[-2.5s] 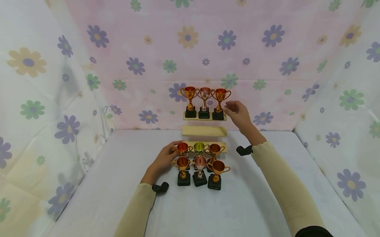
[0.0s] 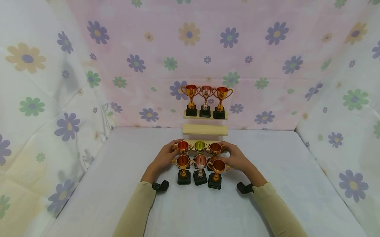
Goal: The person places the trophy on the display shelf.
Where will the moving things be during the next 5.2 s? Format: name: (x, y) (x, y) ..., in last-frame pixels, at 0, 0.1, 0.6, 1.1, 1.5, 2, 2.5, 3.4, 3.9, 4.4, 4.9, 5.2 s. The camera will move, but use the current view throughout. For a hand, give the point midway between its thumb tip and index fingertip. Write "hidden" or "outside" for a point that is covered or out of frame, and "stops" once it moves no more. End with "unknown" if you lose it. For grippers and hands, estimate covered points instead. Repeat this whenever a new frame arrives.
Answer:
bronze trophy with black base: (214, 152) (214, 152) (215, 151) (217, 150) (220, 146) (221, 137) (213, 124) (197, 120) (194, 119) stops
right hand: (210, 153) (210, 153) (210, 152) (212, 151) (215, 146) (216, 133) (209, 120) (193, 115) (191, 115) stops

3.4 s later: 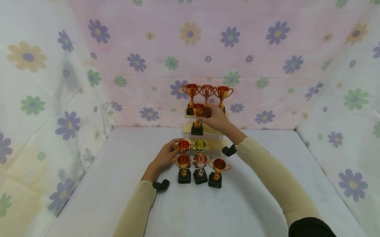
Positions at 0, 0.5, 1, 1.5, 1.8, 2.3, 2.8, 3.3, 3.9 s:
right hand: (194, 115) (191, 114) (190, 115) (189, 114) (189, 114) (196, 111) (209, 119) (222, 132) (224, 152)

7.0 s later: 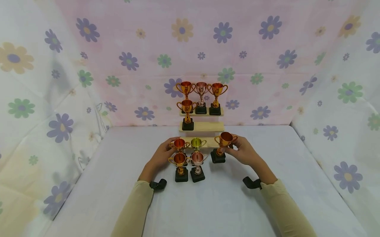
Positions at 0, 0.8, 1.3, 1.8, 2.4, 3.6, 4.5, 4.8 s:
bronze trophy with black base: (222, 147) (219, 132) (214, 120) (207, 119) (204, 117) (202, 115) stops
right hand: (217, 146) (213, 131) (208, 119) (203, 119) (199, 116) stops

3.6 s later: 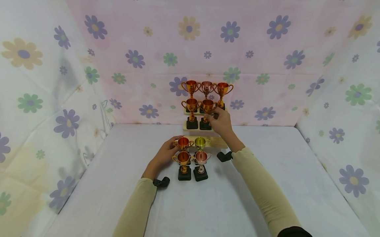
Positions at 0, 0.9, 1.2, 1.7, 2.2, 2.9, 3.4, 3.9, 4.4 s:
right hand: (201, 114) (202, 115) (203, 114) (211, 119) (212, 130) (200, 146) stops

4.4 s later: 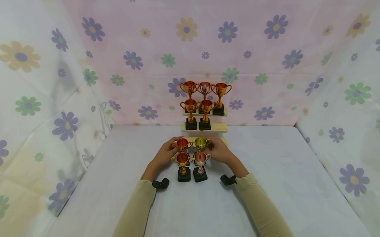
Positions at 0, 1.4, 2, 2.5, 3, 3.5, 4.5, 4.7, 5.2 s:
yellow-gold trophy with black base: (201, 147) (211, 140) (218, 131) (223, 124) (223, 120) (223, 118) (222, 116) stops
right hand: (197, 148) (206, 139) (214, 130) (219, 124) (219, 121) (219, 119) (219, 116) stops

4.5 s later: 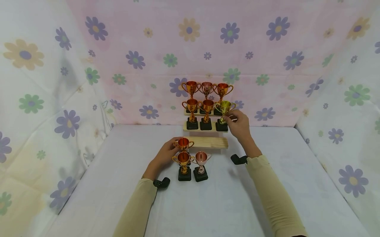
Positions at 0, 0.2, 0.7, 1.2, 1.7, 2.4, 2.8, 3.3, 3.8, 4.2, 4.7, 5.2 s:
rose-silver trophy with black base: (201, 167) (201, 167) (201, 167) (201, 167) (201, 167) (201, 167) (201, 167) (200, 166) (201, 166) (201, 166) (202, 163) (205, 157)
right hand: (220, 116) (220, 116) (219, 116) (221, 115) (221, 125) (207, 147) (201, 160) (196, 165) (196, 165) (196, 164) (197, 162) (200, 155)

